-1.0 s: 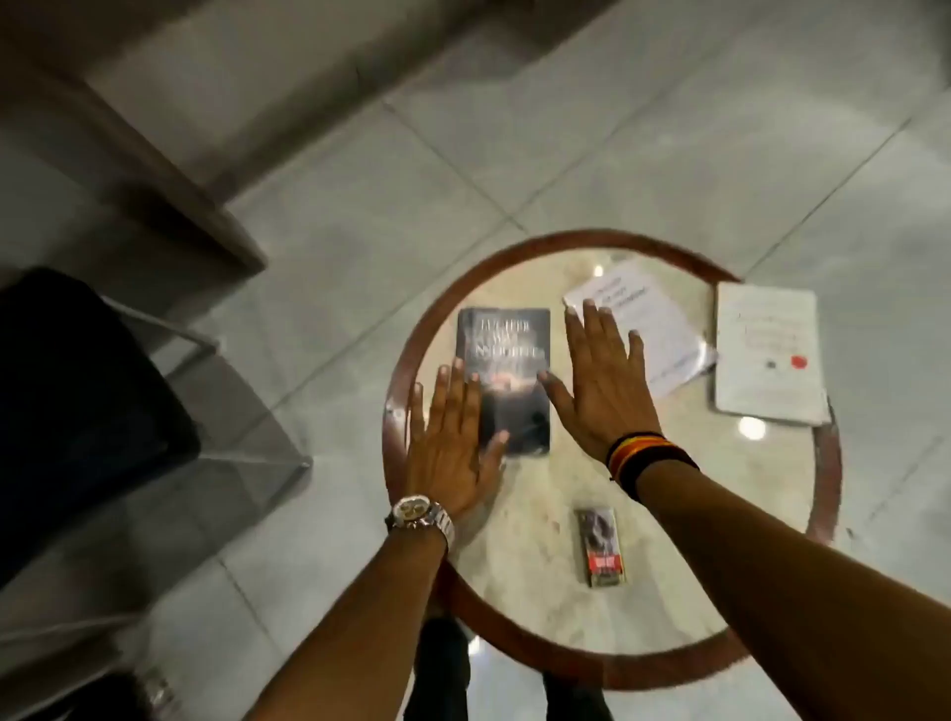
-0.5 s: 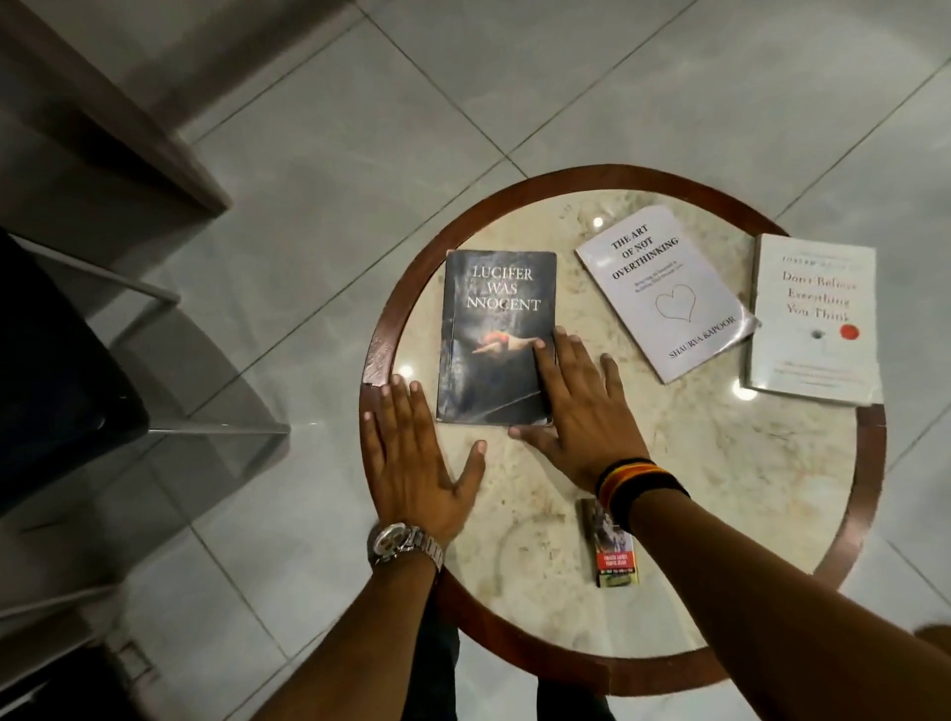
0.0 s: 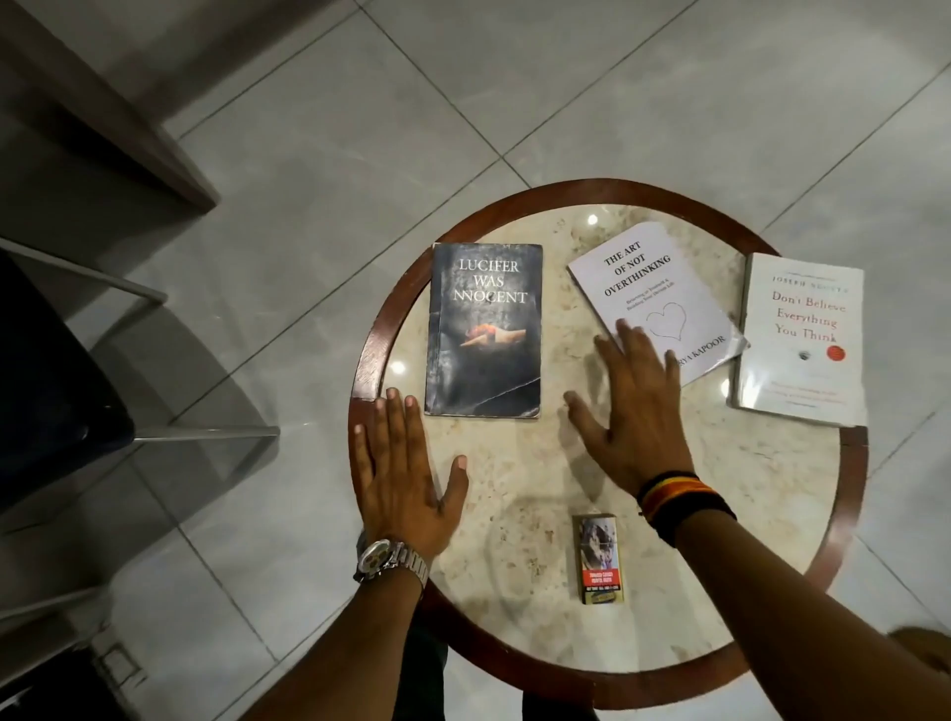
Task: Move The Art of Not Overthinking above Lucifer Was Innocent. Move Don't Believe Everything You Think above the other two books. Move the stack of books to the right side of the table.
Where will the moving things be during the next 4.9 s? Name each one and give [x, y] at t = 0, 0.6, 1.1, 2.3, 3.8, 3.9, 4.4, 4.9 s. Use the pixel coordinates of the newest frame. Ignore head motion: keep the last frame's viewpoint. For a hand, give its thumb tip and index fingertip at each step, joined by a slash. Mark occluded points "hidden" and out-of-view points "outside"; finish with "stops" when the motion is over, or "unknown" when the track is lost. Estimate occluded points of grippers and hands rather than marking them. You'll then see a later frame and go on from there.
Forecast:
The Art of Not Overthinking book: [657, 306] [642, 312] [502, 315] [482, 332] hidden hidden hidden hidden
Don't Believe Everything You Think book: [802, 337] [802, 337] [802, 337] [780, 341] [488, 324] [487, 324] [492, 329] [568, 308]
dark Lucifer Was Innocent book: [484, 329] [484, 329] [484, 329] [484, 329] hidden hidden hidden [576, 203]
left hand: [454, 453]/[402, 398] [452, 452]/[403, 397] [451, 453]/[402, 398] [451, 455]/[405, 396] [439, 435]/[398, 386] [434, 397]/[400, 363] [459, 327]/[455, 334] [505, 314]/[471, 268]
right hand: [573, 389]/[603, 338] [625, 314]/[678, 302] [542, 316]/[538, 317] [758, 355]/[799, 346] [530, 326]/[561, 322] [527, 323]/[553, 321] [522, 333]/[542, 340] [610, 316]/[632, 275]

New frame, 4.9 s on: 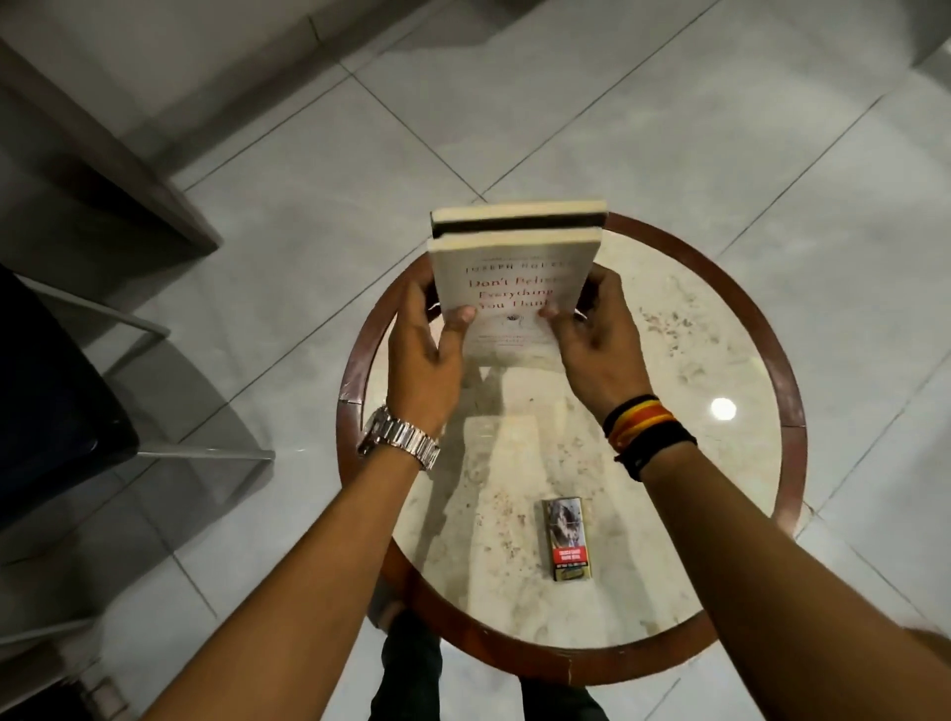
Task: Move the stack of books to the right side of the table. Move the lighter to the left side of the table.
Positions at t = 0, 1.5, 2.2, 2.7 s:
Don't Believe Everything You Think book: [516, 302] [682, 343] stops
dark Lucifer Was Innocent book: [517, 217] [673, 264] [625, 328] [625, 328]
small box-shaped lighter with red label: [566, 538] [566, 538] [566, 538] [541, 512]
left hand: [464, 310]/[436, 274] [663, 324]/[617, 314] [478, 404]/[446, 363] [421, 448]/[392, 404]
right hand: [552, 308]/[568, 273] [711, 327]/[705, 337] [638, 451]/[663, 429] [516, 541]/[557, 508]

